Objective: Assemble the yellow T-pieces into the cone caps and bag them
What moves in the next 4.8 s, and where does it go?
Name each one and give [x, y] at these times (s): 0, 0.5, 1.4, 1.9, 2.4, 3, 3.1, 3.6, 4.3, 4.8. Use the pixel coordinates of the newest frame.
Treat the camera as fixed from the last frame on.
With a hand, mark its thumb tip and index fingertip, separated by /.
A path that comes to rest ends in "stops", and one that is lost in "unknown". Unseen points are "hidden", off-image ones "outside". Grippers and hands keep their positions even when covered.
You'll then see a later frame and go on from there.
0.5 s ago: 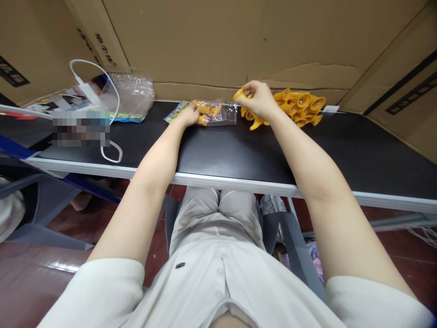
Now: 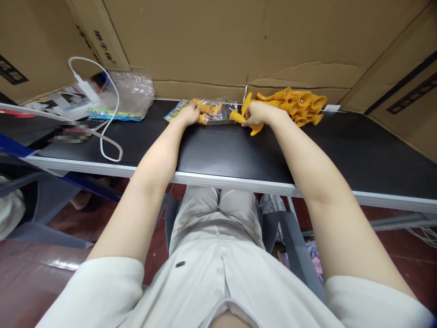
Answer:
yellow plastic cone horn: [239, 118] [231, 116] [224, 119] [216, 117] hidden hidden hidden hidden hidden hidden
yellow plastic cone horn: hidden hidden hidden hidden hidden hidden hidden [258, 83] [235, 113] [238, 115]
right hand: [242, 128]/[244, 123] [232, 121]/[236, 117] [233, 120]/[230, 117] [220, 123]/[220, 120] [228, 118]/[224, 117] [243, 114]/[241, 107] [244, 113]/[242, 107] [258, 86]/[249, 81] [247, 103]/[252, 96] [248, 108]/[251, 99]

